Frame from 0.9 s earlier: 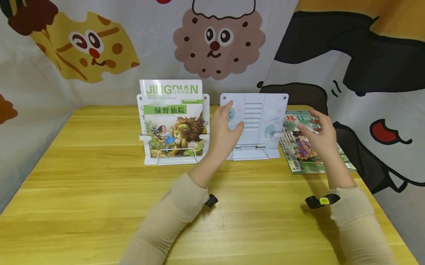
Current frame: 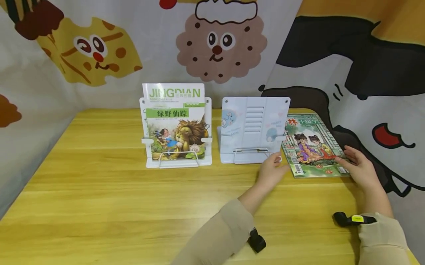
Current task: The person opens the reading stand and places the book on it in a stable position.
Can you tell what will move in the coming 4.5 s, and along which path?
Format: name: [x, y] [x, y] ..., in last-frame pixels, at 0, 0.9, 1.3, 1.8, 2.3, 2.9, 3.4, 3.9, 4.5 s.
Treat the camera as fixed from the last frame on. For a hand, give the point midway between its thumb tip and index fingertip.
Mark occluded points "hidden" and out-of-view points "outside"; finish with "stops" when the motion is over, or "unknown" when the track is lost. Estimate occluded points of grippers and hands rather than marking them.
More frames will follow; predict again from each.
green magazine with two girls on cover: [309, 143] [312, 143] [316, 147] [325, 155] [326, 159] [333, 156] [346, 146] [344, 132] [325, 110]
left hand: [289, 159] [302, 161] [304, 163] [305, 168] [304, 172] [308, 174] [312, 171] [300, 158] [273, 132]
right hand: [345, 152] [349, 156] [351, 159] [359, 166] [356, 168] [366, 168] [385, 164] [370, 150] [347, 128]

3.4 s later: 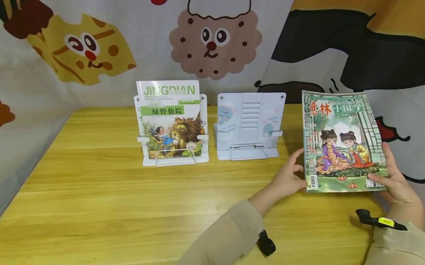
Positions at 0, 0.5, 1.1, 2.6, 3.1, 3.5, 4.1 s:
green magazine with two girls on cover: [341, 141] [338, 126] [318, 105] [272, 79] [274, 76] [272, 76] [267, 91]
left hand: [308, 167] [296, 154] [268, 128] [234, 68] [231, 65] [232, 65] [231, 76]
right hand: [380, 158] [365, 144] [342, 123] [314, 82] [313, 80] [314, 80] [306, 92]

